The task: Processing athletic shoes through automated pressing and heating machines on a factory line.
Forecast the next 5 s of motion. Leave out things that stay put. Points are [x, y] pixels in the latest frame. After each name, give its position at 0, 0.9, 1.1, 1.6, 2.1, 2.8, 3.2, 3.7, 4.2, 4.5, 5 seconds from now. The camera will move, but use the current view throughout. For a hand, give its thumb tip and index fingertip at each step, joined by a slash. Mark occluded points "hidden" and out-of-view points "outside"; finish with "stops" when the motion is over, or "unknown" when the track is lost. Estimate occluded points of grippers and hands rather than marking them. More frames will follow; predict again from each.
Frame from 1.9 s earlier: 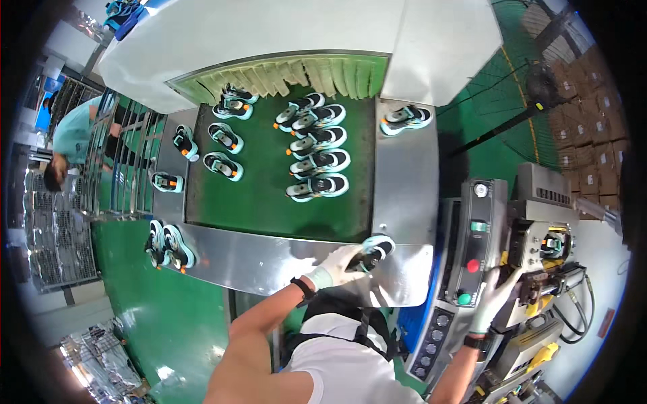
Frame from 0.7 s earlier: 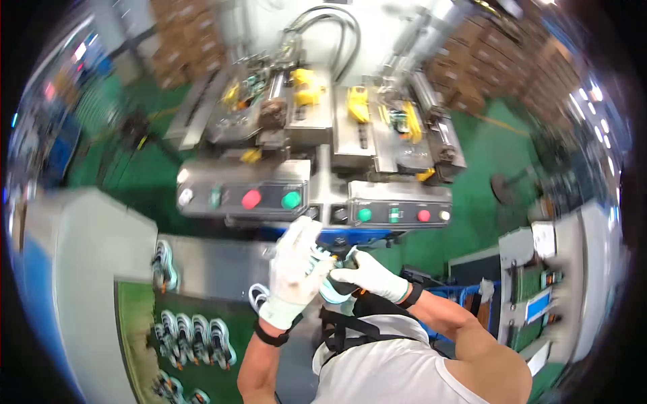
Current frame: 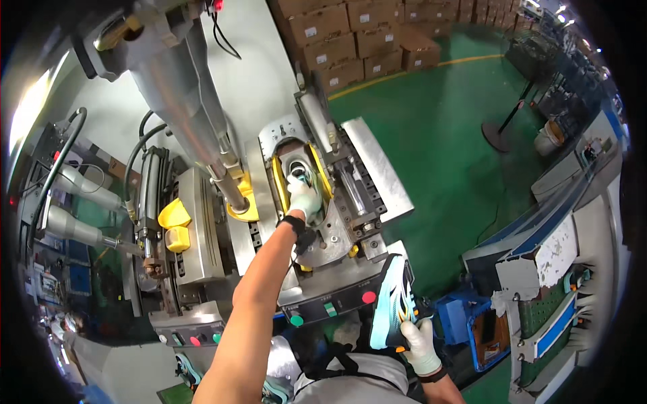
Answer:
black and turquoise sneaker: [275, 390] [275, 390] [275, 390] [265, 390] [284, 360] [569, 303] [564, 303] hidden hidden hidden hidden
black and turquoise sneaker: [394, 303] [322, 154] [265, 174] stops
black and turquoise sneaker: [301, 184] [265, 363] [268, 372] [260, 376] [297, 368] [563, 342] [569, 348] hidden hidden hidden hidden
black and turquoise sneaker: outside outside outside outside outside outside outside outside outside outside [231, 340]
left hand: [311, 189]/[293, 176] [278, 369]/[261, 366] [286, 369]/[274, 370] [286, 393]/[268, 394] [302, 372]/[287, 359] [548, 307]/[559, 283] [486, 338]/[490, 326] outside outside outside/[211, 399] [211, 357]/[201, 345]
right hand: [401, 322]/[400, 302] [319, 161]/[323, 161] [268, 236]/[267, 207] [287, 378]/[285, 357] [313, 367]/[315, 358] [554, 339]/[562, 346] [525, 322]/[533, 308] [388, 325]/[392, 312] [308, 361]/[310, 348] [241, 403]/outside [252, 359]/[230, 329]

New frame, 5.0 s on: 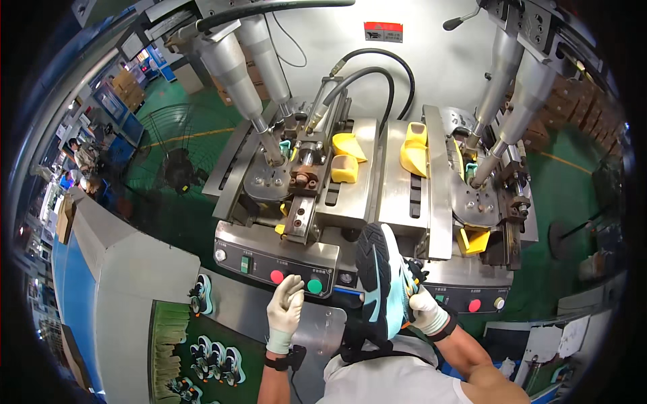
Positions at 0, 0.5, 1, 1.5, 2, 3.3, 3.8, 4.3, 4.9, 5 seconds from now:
black and turquoise sneaker: [286, 149] [286, 149] [286, 149] [286, 149] [286, 149] [241, 245] [275, 372] [286, 371] stops
black and turquoise sneaker: [387, 282] [367, 283] [365, 289] [368, 289] [367, 269] [286, 170] [310, 163] [292, 150] stops
black and turquoise sneaker: outside outside outside outside outside outside outside outside outside [222, 396]
left hand: [299, 293]/[291, 276] [292, 307]/[285, 290] [297, 314]/[290, 300] [297, 305]/[289, 290] [266, 220]/[257, 201] [234, 264]/[227, 247] [289, 385]/[276, 378] [265, 394]/[251, 393] outside [226, 393]/[223, 392]
right hand: [413, 304]/[376, 273] [391, 303]/[362, 281] [386, 308]/[369, 285] [389, 304]/[374, 284] [384, 289]/[372, 270] [293, 154]/[293, 158] [307, 167]/[306, 164] [337, 276]/[323, 248] [306, 357]/[304, 331] [282, 384]/[281, 360]

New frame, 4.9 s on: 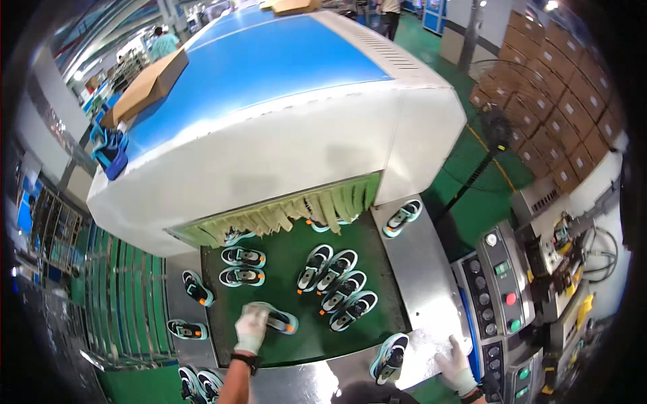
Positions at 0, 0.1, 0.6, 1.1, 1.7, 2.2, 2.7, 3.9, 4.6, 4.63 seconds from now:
black and turquoise sneaker: hidden hidden hidden [566, 340] [575, 354] [468, 353] [456, 343] hidden hidden hidden
black and turquoise sneaker: [273, 318] [315, 325] [526, 397] outside hidden [561, 339] [575, 340] stops
left hand: [268, 313]/[268, 312] [320, 324]/[316, 319] [545, 379]/[560, 372] [561, 343]/[561, 330] [563, 344]/[562, 341] [436, 354]/[430, 341] [438, 362]/[432, 346] unknown
right hand: [436, 360]/[452, 338] [413, 372]/[429, 348] [510, 396]/[512, 386] outside unknown

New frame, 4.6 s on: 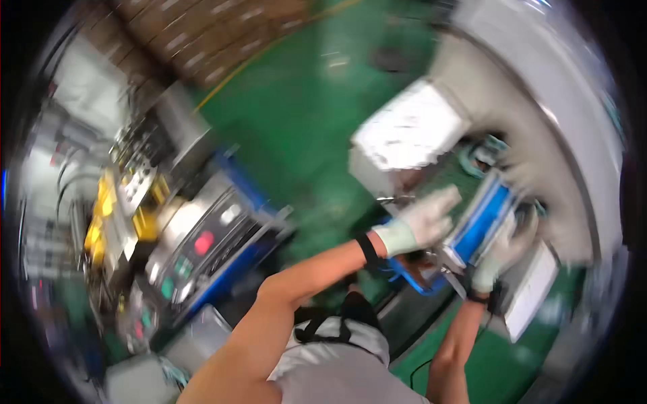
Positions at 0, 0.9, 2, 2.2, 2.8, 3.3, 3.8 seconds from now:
black and turquoise sneaker: [95, 254] [95, 254] [95, 254] [95, 254] [95, 254] [95, 254] [104, 267]
black and turquoise sneaker: hidden [243, 389] [152, 283] [152, 280] [148, 314] [136, 301] [146, 290]
left hand: [445, 221]/[450, 191] [255, 384]/[249, 387] [179, 327]/[173, 320] [177, 322]/[172, 315] unknown
right hand: [508, 212]/[522, 206] [279, 287]/[280, 276] [176, 274]/[176, 274] [175, 270]/[174, 268] [167, 301]/[166, 298] [156, 298]/[158, 288] [165, 297]/[163, 282]

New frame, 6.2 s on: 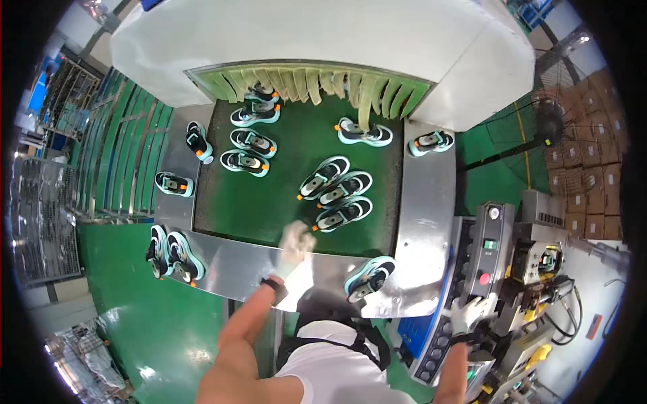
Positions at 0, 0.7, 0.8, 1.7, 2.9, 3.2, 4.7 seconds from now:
black and turquoise sneaker: [369, 278] [369, 278] [369, 278] [369, 278] [369, 278] [369, 278] outside
black and turquoise sneaker: [512, 382] [512, 382] [512, 382] [512, 382] [428, 313] [406, 286] outside
black and turquoise sneaker: [246, 163] [285, 212] [328, 246] outside [497, 366] [514, 386] [514, 386]
left hand: [312, 240]/[303, 226] [292, 212]/[289, 208] [335, 257]/[335, 250] [493, 379]/[503, 366] [400, 297]/[408, 282] [385, 292]/[390, 277] outside
right hand: [458, 306]/[485, 296] [347, 297]/[373, 276] [334, 296]/[363, 275] outside [495, 355]/[492, 362] [494, 364]/[501, 367] outside

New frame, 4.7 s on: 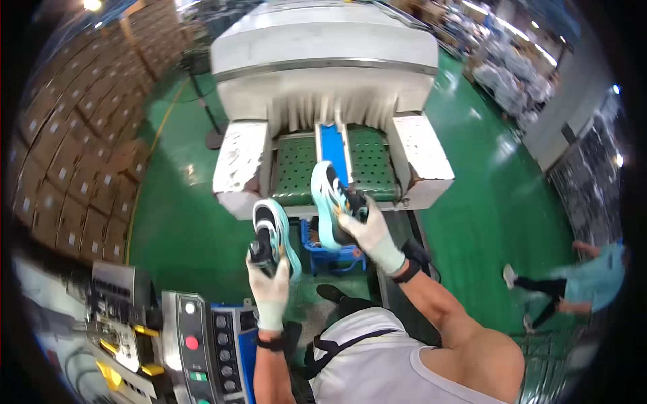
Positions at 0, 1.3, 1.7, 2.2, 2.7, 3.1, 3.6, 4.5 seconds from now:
black and turquoise sneaker: [273, 238] hidden hidden [282, 127] [282, 127] hidden hidden hidden
black and turquoise sneaker: [336, 205] hidden hidden [342, 121] [342, 121] hidden hidden hidden
left hand: [284, 258]/[261, 242] outside outside outside outside outside outside outside
right hand: [342, 217]/[352, 194] [279, 356]/[270, 349] [273, 363]/[263, 355] outside outside outside outside outside

